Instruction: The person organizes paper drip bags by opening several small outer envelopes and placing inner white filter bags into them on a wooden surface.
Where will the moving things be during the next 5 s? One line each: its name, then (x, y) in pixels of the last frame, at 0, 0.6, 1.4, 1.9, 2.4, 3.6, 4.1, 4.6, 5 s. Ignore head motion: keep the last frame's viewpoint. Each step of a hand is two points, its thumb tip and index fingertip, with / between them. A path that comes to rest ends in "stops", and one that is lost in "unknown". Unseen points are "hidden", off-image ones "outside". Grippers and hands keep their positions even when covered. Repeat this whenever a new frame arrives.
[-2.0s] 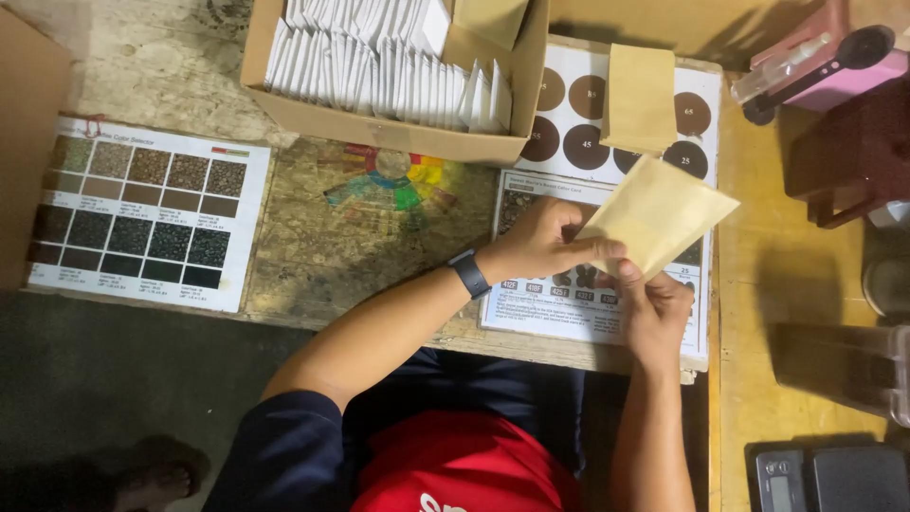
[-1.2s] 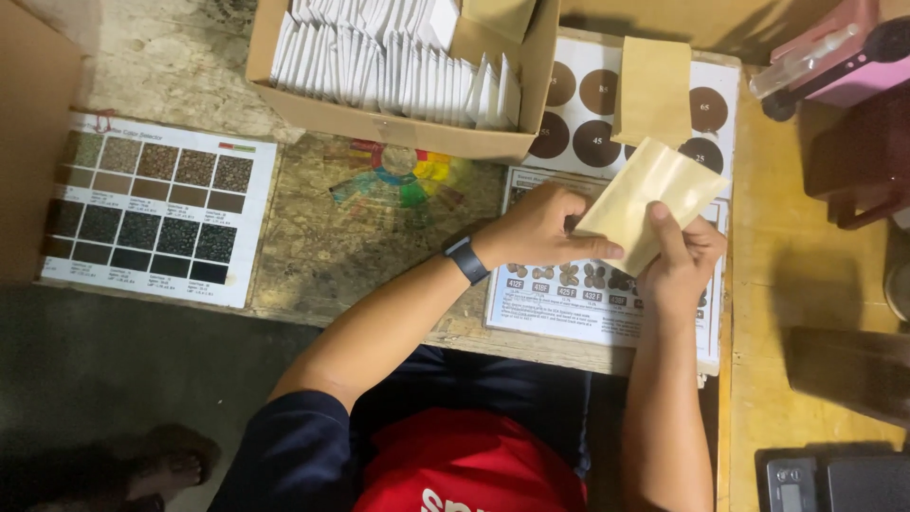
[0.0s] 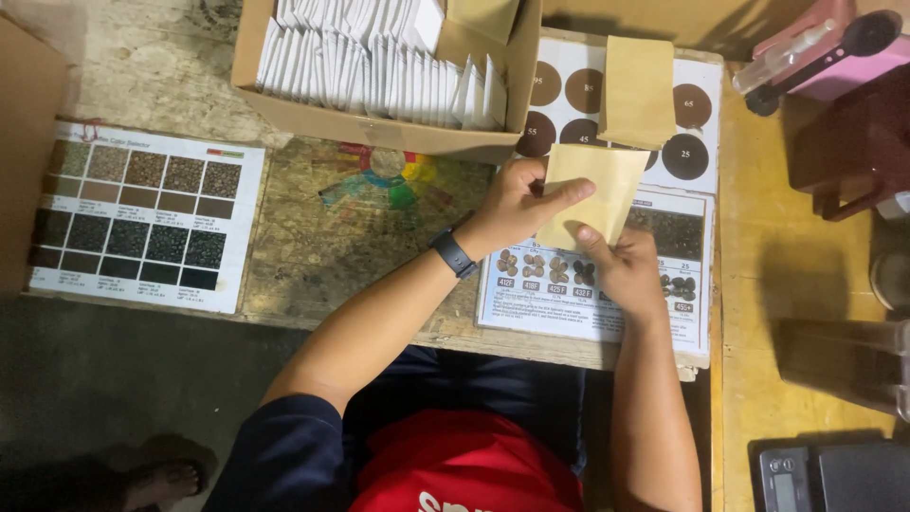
tan kraft paper envelope: (591, 198) (625, 181) (637, 219) (634, 223) (602, 237) (639, 185) (623, 204) (599, 228) (593, 218)
left hand: (586, 185)/(553, 212) (603, 211)/(569, 230) (601, 263)/(547, 255) (607, 251)/(549, 250) (603, 228)/(545, 244) (607, 234)/(560, 255) (605, 230)/(560, 260) (600, 221)/(535, 240) (582, 218)/(559, 228)
right hand: (576, 227)/(575, 256) (613, 213)/(596, 245) (658, 214)/(628, 233) (667, 219)/(624, 245) (622, 220)/(597, 257) (624, 216)/(597, 251) (637, 216)/(607, 245) (610, 216)/(598, 234) (592, 223)/(585, 230)

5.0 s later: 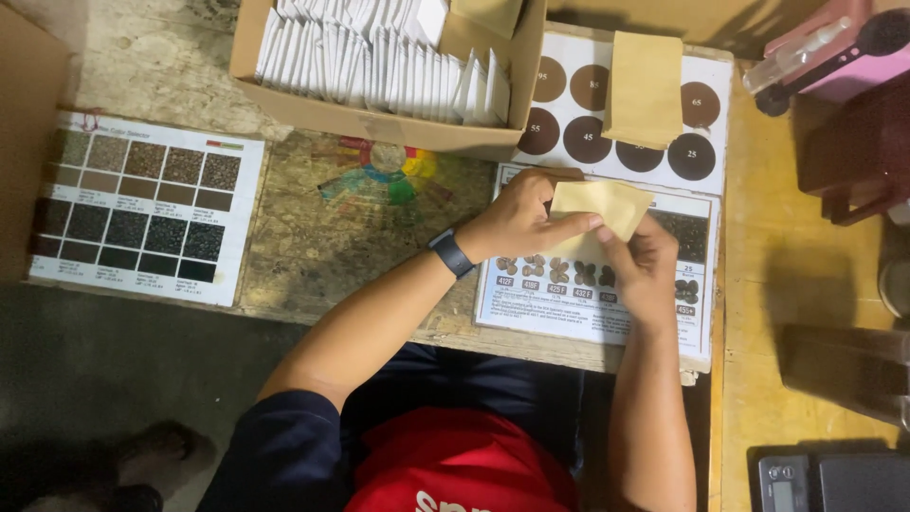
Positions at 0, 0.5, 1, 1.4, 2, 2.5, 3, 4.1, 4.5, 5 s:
tan kraft paper envelope: (596, 218) (584, 216) (597, 211) outside outside outside outside stops
white drip filter bag: hidden hidden hidden hidden hidden hidden hidden outside (564, 130) (580, 220)
left hand: (584, 218)/(560, 227) (583, 208)/(562, 220) (585, 218)/(563, 226) outside outside outside (419, 11)/(429, 13) outside (531, 113)/(535, 126) (591, 197)/(588, 192)
right hand: (594, 223)/(587, 230) (555, 246)/(562, 272) (564, 250)/(570, 252) (568, 234)/(565, 220) (559, 229)/(562, 222) (561, 227)/(563, 220) (561, 227)/(563, 222) (563, 226)/(565, 222) (584, 219)/(572, 215) (597, 212)/(585, 217)

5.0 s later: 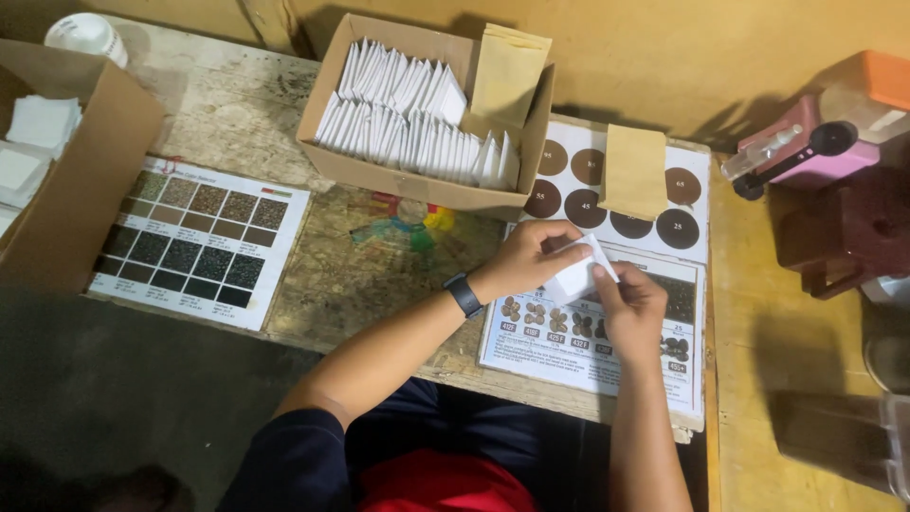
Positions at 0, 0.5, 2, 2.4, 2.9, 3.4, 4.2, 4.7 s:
white drip filter bag: (580, 270) (569, 260) (596, 233) (591, 235) (597, 239) (600, 226) (587, 253) (587, 235)
left hand: (590, 250)/(588, 247) (579, 236)/(578, 239) (594, 252)/(559, 272) (591, 254)/(567, 270) (587, 252)/(570, 262) (586, 250)/(561, 256) (588, 266)/(548, 275) (589, 252)/(562, 261)
right hand: (595, 264)/(585, 268) (585, 254)/(588, 284) (605, 235)/(602, 245) (617, 220)/(603, 242) (624, 235)/(622, 236) (612, 239)/(611, 247) (610, 245)/(617, 240) (588, 256)/(589, 246)

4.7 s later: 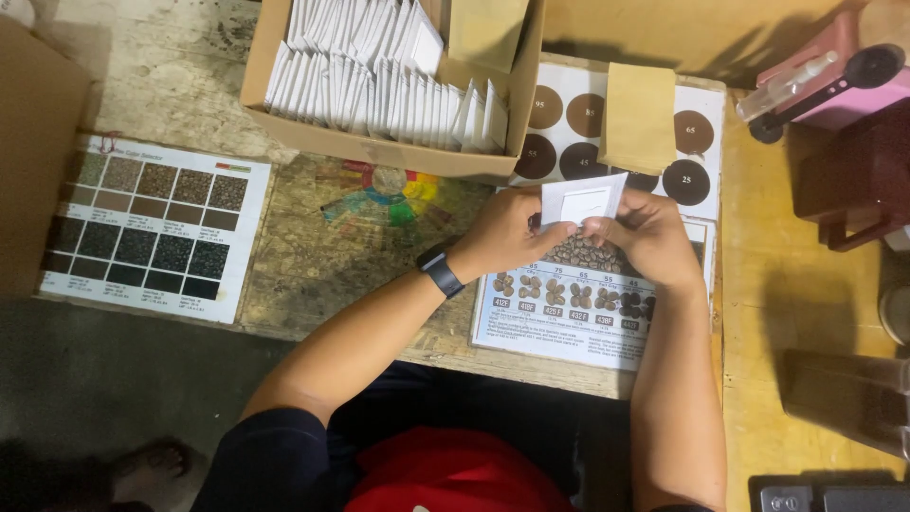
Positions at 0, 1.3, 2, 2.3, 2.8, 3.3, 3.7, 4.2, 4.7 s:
white drip filter bag: (583, 202) (591, 206) (590, 216) (587, 219) (583, 221) (586, 203) (582, 203) (594, 212) (602, 207)
left hand: (585, 224)/(555, 234) (573, 234)/(543, 235) (583, 238)/(548, 240) (577, 224)/(553, 219) (569, 216)/(551, 224) (582, 209)/(557, 224) (583, 215)/(558, 230) (593, 227)/(555, 240) (582, 230)/(552, 241)
right hand: (584, 223)/(585, 212) (586, 232)/(598, 217) (594, 213)/(594, 209) (591, 225)/(596, 220) (605, 211)/(606, 219) (592, 228)/(592, 226) (594, 229)/(588, 209) (603, 202)/(600, 204) (614, 195)/(612, 193)

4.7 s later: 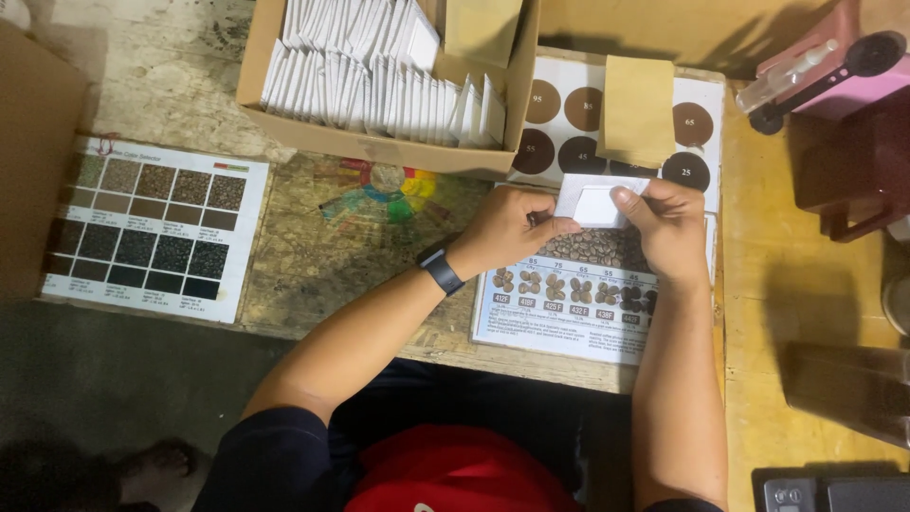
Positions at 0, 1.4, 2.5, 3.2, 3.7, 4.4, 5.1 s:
white drip filter bag: (600, 201) (576, 213) (594, 193) (588, 202) (594, 222) (599, 227) (594, 239)
left hand: (580, 224)/(549, 236) (574, 201)/(536, 238) (583, 220)/(546, 238) (577, 239)/(558, 257) (589, 255)/(542, 268) (587, 254)/(542, 259) (584, 259)/(533, 267)
right hand: (612, 188)/(610, 187) (571, 228)/(569, 227) (593, 219)/(592, 222) (598, 216)/(603, 248) (596, 227)/(598, 223) (604, 241)/(606, 239) (604, 260)/(601, 259)

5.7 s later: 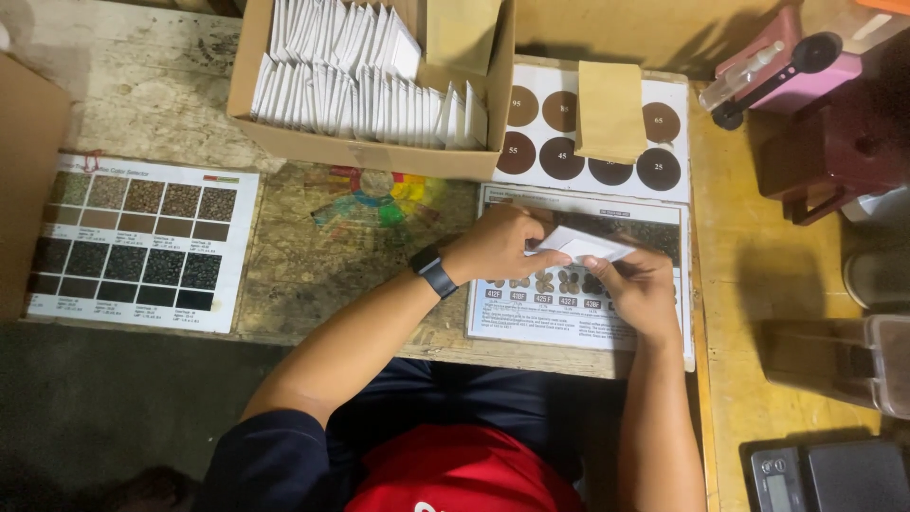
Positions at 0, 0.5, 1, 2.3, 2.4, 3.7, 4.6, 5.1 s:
white drip filter bag: (584, 246) (582, 249) (593, 255) (598, 256) (598, 256) (612, 251) (587, 256) (596, 254)
left hand: (567, 260)/(525, 258) (566, 252)/(545, 252) (568, 257)/(555, 253) (565, 249)/(563, 249) (565, 251)/(562, 249) (563, 253)/(560, 252) (563, 238)/(564, 236) (566, 244)/(559, 244)
right hand: (584, 258)/(583, 254) (572, 265)/(578, 257) (568, 263)/(573, 266) (567, 268)/(576, 264) (573, 268)/(581, 264) (590, 253)/(596, 256) (573, 266)/(583, 271) (584, 257)/(594, 258)

